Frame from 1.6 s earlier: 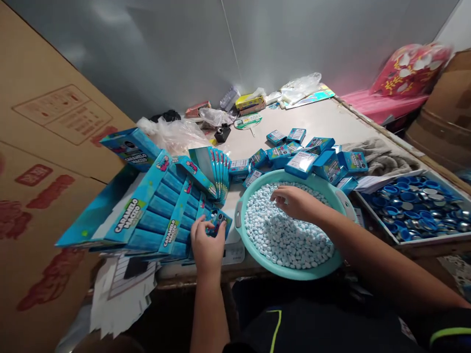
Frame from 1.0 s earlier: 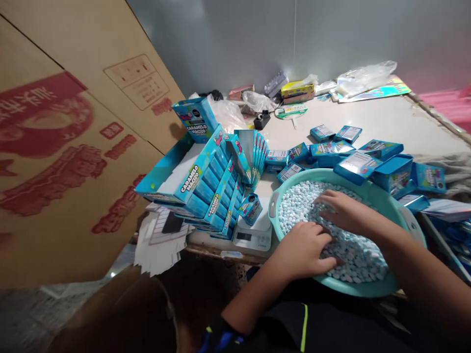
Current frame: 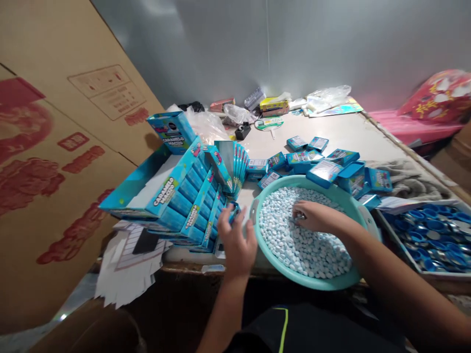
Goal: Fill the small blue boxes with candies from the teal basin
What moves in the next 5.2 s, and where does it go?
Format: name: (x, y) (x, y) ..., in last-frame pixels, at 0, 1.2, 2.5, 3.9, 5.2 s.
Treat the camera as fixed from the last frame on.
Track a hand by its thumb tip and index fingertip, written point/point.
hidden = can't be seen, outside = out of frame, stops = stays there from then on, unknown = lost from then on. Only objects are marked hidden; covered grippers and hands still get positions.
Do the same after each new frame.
small blue candy box: (235, 212) (263, 207) (235, 219) stops
left hand: (252, 223)/(249, 210) (250, 213)/(267, 199) (327, 281)/(321, 269) (288, 232)/(290, 233) (320, 263)/(316, 257)
right hand: (300, 222)/(296, 220) (298, 219)/(293, 211) (300, 224)/(298, 219) (299, 213)/(299, 215) (302, 218)/(302, 219)

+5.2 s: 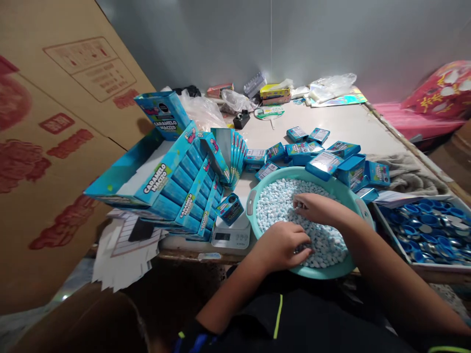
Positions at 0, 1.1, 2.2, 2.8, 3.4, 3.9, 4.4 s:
small blue candy box: (325, 165) (325, 165) (325, 165) (325, 165) (313, 159) (267, 182) (272, 178)
right hand: (297, 210)/(298, 211) (290, 212)/(292, 213) (289, 212)/(289, 212) (290, 211)/(290, 208) (311, 174)/(313, 146) (284, 205)/(290, 177) (285, 241)/(275, 204)

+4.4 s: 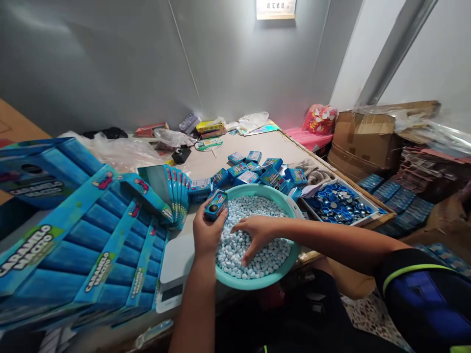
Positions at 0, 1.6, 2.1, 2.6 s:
small blue candy box: (216, 206) (230, 219) (223, 218) (225, 212)
left hand: (227, 209)/(214, 198) (241, 230)/(228, 216) (236, 219)/(220, 201) (237, 216)/(228, 203)

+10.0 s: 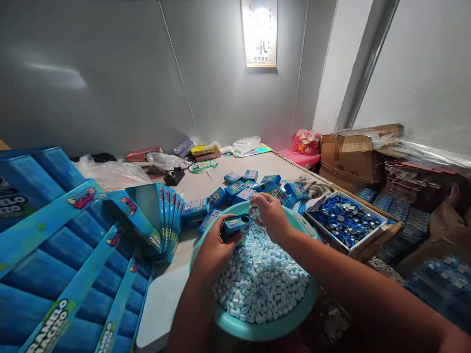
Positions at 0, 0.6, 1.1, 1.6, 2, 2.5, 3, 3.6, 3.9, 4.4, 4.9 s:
small blue candy box: (234, 228) (244, 234) (246, 231) (244, 234) (237, 227) (233, 224) (234, 228) (236, 229) (223, 221) (223, 224) (230, 228)
left hand: (244, 232)/(237, 217) (253, 240)/(252, 221) (254, 238)/(250, 220) (254, 238)/(248, 218) (248, 231)/(242, 215) (243, 227)/(236, 212) (246, 233)/(240, 216) (244, 233)/(239, 214) (233, 225)/(215, 208) (228, 222)/(214, 213) (242, 232)/(234, 218)
right hand: (252, 198)/(252, 204) (262, 195)/(260, 201) (259, 198)/(257, 204) (256, 199)/(255, 207) (253, 200)/(246, 211) (243, 212)/(235, 212) (247, 219)/(244, 220) (243, 217)/(243, 209) (242, 219)/(241, 218) (237, 281)/(241, 264) (246, 214)/(247, 225)

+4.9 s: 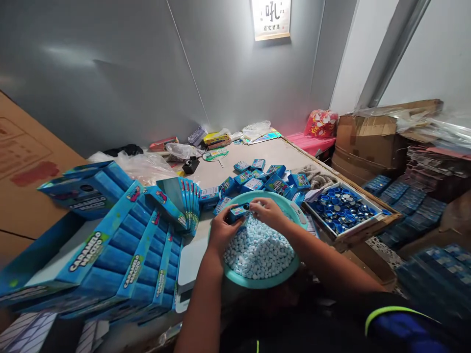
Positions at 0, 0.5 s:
small blue candy box: (236, 214) (249, 217)
left hand: (246, 218)/(240, 206) (256, 223)/(253, 208)
right hand: (248, 205)/(250, 213) (260, 190)/(261, 196)

